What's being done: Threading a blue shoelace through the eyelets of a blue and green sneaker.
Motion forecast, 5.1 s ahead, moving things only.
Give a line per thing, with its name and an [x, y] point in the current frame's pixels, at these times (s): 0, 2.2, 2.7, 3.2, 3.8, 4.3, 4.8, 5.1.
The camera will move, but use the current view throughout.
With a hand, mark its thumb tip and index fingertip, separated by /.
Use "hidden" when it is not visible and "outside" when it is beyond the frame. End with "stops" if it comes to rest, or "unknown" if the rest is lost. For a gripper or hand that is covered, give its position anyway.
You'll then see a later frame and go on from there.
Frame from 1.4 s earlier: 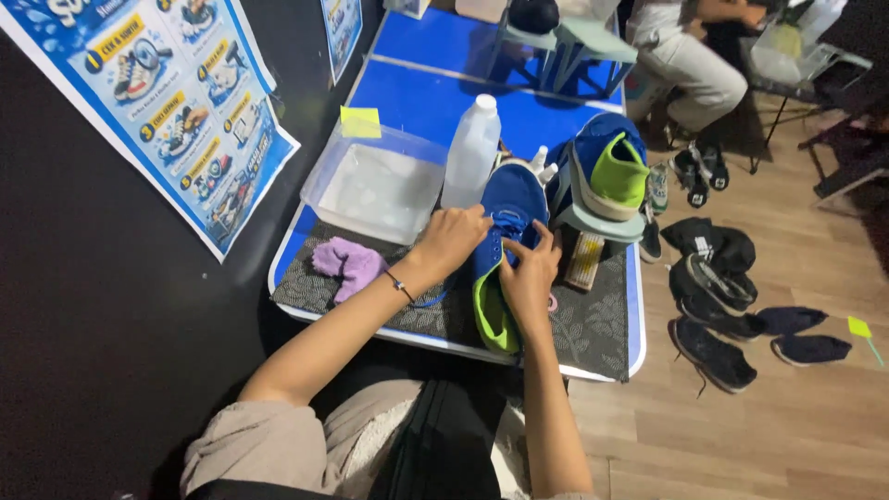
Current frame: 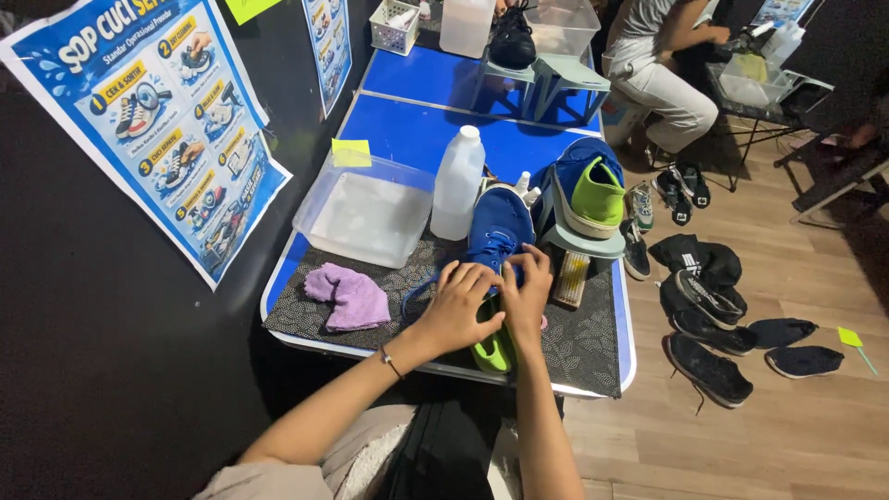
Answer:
blue and green sneaker: [497, 264] [499, 278] [492, 219] [501, 208] [490, 205] [491, 213] [502, 215] [520, 221]
blue shoelace: [492, 253] hidden [476, 269] [490, 222] [484, 228] [511, 236] [496, 226] [510, 243]
left hand: [504, 318]/[498, 291] [477, 263]/[469, 242] [457, 235]/[455, 203] [459, 242]/[465, 205] [450, 248]/[472, 201] [447, 239]/[473, 206] [461, 246]/[492, 230] [471, 253]/[505, 237]

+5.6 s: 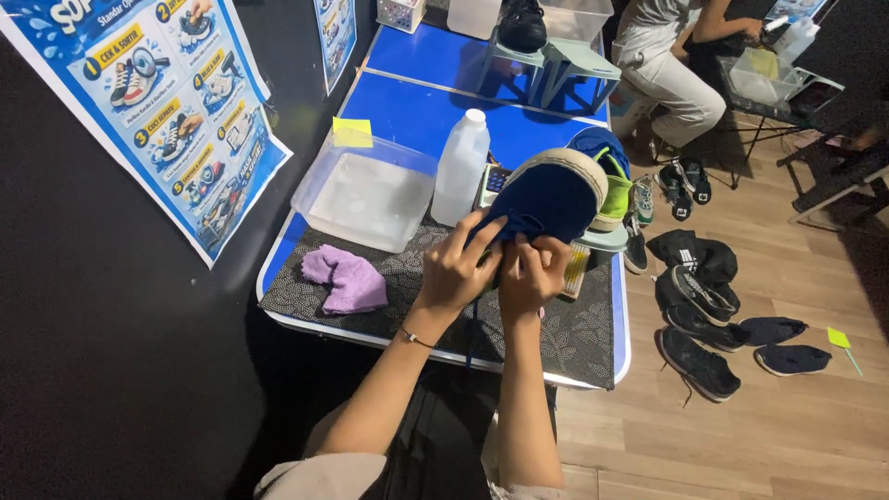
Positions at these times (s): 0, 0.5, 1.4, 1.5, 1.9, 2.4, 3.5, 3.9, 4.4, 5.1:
blue and green sneaker: [533, 214] [512, 206] [492, 199] [488, 198] [463, 194] [478, 197] [468, 198] [477, 190] [510, 184] [502, 217]
blue shoelace: [520, 231] [504, 222] [495, 222] [493, 221] [467, 215] [478, 216] [487, 247] [521, 277] [529, 261] [603, 253]
left hand: [492, 237]/[508, 220] [470, 230]/[495, 224] [492, 224]/[486, 222] [489, 219]/[482, 216] [462, 206]/[457, 208] [471, 209]/[470, 218] [476, 215]/[469, 212] [487, 225]/[478, 203] [466, 233]/[484, 218] [444, 248]/[469, 224]
right hand: [523, 235]/[515, 243] [515, 234]/[526, 224] [497, 235]/[506, 221] [494, 234]/[502, 219] [473, 240]/[476, 215] [480, 239]/[488, 213] [502, 290]/[522, 292] [595, 355]/[594, 368] [578, 382]/[575, 384] [798, 398]/[823, 373]

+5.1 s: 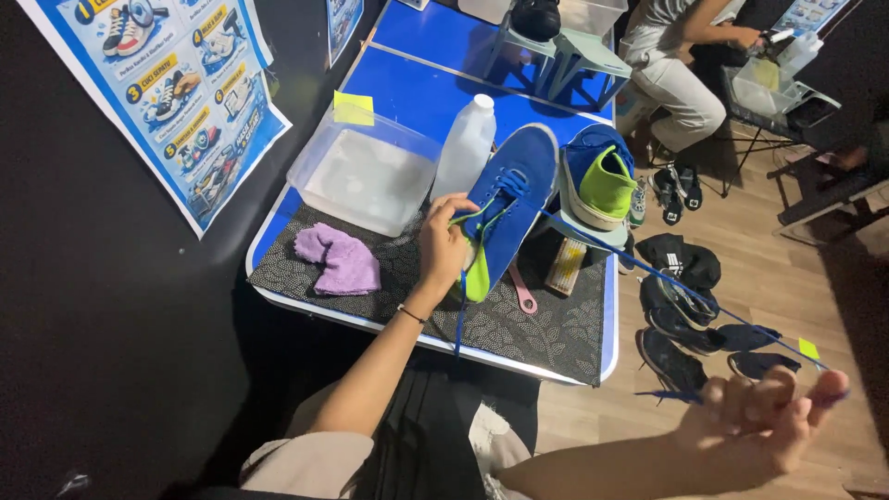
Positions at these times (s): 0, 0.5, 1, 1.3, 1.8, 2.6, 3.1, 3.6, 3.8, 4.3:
blue and green sneaker: [508, 206] [506, 213] [507, 207] [509, 205] [499, 224] stops
blue shoelace: [611, 250] [605, 261] [573, 308] [513, 193] [508, 213] [511, 218] [512, 216] stops
left hand: [447, 233]/[475, 210] [503, 227]/[498, 210] [499, 223]/[503, 206] [519, 222]/[514, 207] [506, 227]/[506, 220] [503, 230]/[507, 219] [501, 232]/[509, 219] [501, 230]/[509, 217] [495, 223]/[509, 218] [501, 224]/[500, 233]
right hand: [794, 405]/[820, 382] [845, 444]/[846, 421] [708, 314]/[681, 315] [611, 247]/[587, 253] [550, 231]/[524, 244] [521, 232]/[529, 220] [527, 225]/[532, 210] [514, 224]/[517, 210] [516, 223]/[525, 212] [527, 222]/[520, 219]

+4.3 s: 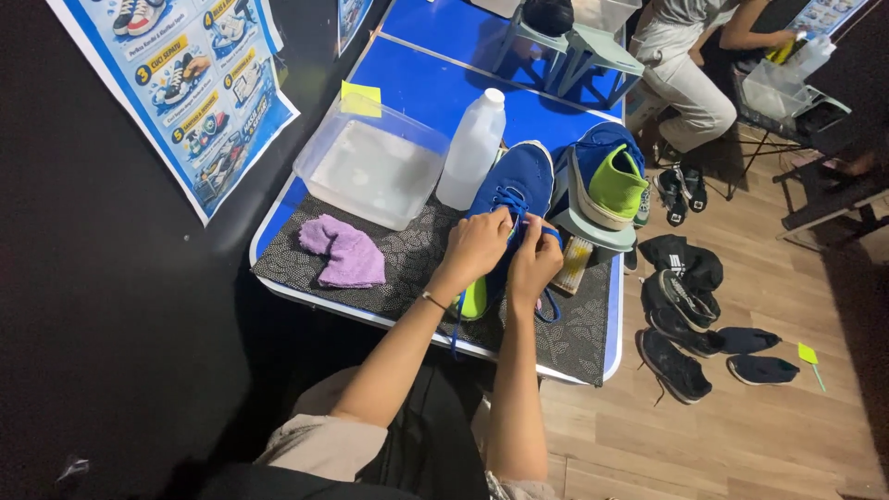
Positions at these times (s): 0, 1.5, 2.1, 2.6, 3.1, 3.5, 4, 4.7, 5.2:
blue shoelace: [515, 208] [493, 220] [513, 213] [504, 214] [501, 219] [501, 219] [509, 208] stops
left hand: [507, 222]/[505, 230] [382, 220]/[400, 237] [498, 221]/[500, 219] [495, 222]/[490, 227] [480, 239]/[472, 242] [467, 259]/[456, 265] [515, 221]/[503, 218] [503, 215]/[500, 214] [495, 219]/[492, 203]
right hand: [533, 220]/[526, 217] [545, 226]/[541, 225] [527, 230]/[534, 219] [514, 235]/[547, 220] [475, 252]/[504, 255] [501, 253]/[508, 256] [505, 261]/[509, 261] stops

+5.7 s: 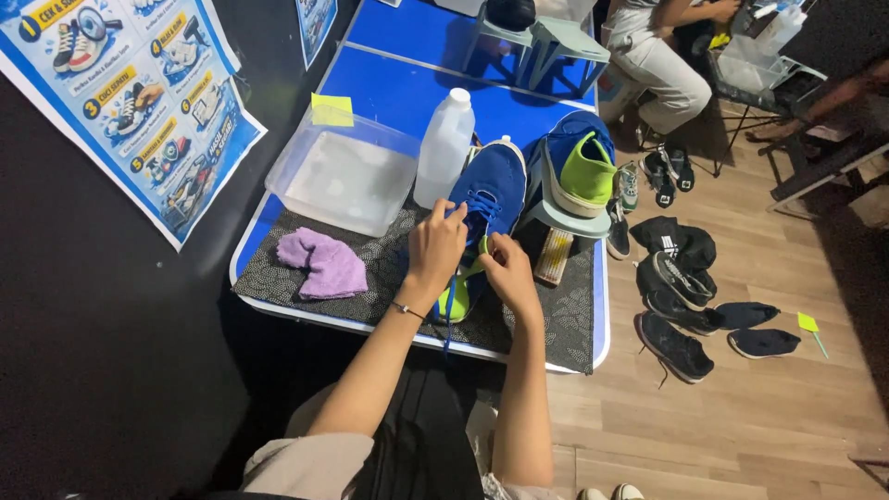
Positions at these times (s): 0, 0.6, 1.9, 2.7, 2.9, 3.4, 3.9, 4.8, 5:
blue shoelace: [481, 210] [482, 209] [481, 212] [485, 231] [495, 238] [527, 252] [565, 262] [569, 372] [546, 355]
left hand: [460, 223]/[466, 210] [461, 222]/[471, 212] [454, 218]/[469, 212] [453, 221]/[467, 211] [452, 221]/[465, 211] [447, 223]/[462, 212] [500, 253]/[509, 218] [551, 368]/[561, 345] [533, 351]/[519, 339]
right hand: [483, 261]/[490, 260] [477, 253]/[486, 248] [474, 246]/[470, 233] [514, 241]/[506, 253] [533, 250]/[522, 259] [640, 320]/[617, 325] [737, 352]/[712, 362] [666, 474]/[642, 468] [742, 498]/outside

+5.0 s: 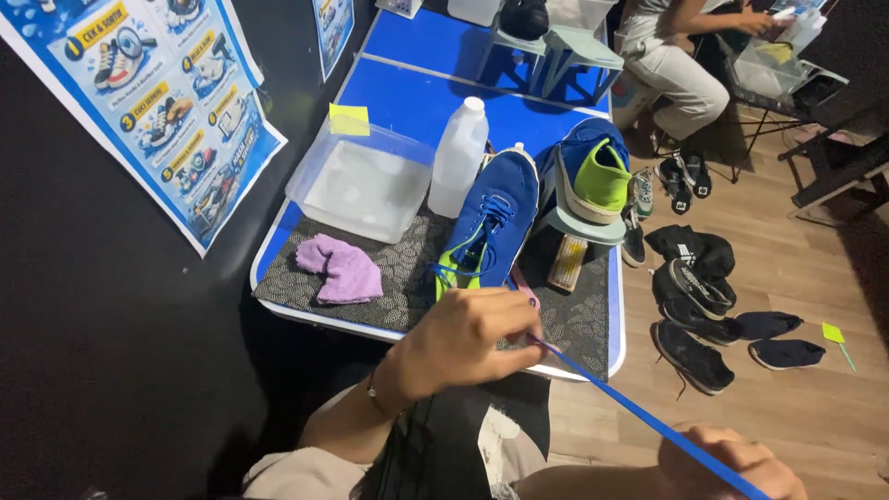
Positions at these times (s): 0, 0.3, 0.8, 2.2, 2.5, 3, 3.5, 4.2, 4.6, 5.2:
blue shoelace: [556, 353] [538, 307] [604, 287] [502, 218] [499, 222] stops
left hand: [543, 349]/[529, 337] [501, 284]/[490, 272] [500, 237]/[487, 231] [495, 238]/[489, 236] [493, 235]/[491, 234] [486, 241]/[485, 238] [487, 240]/[490, 234] [483, 238]/[492, 234] [485, 239]/[492, 236] [489, 242]/[487, 249]
right hand: [755, 497]/outside [806, 443]/[744, 450] outside/[885, 471] [532, 243]/[541, 234] [508, 233]/[516, 232] [522, 237]/[526, 246] [505, 244]/[507, 245] [505, 235]/[506, 244] [502, 235]/[509, 238] [515, 233]/[520, 233]

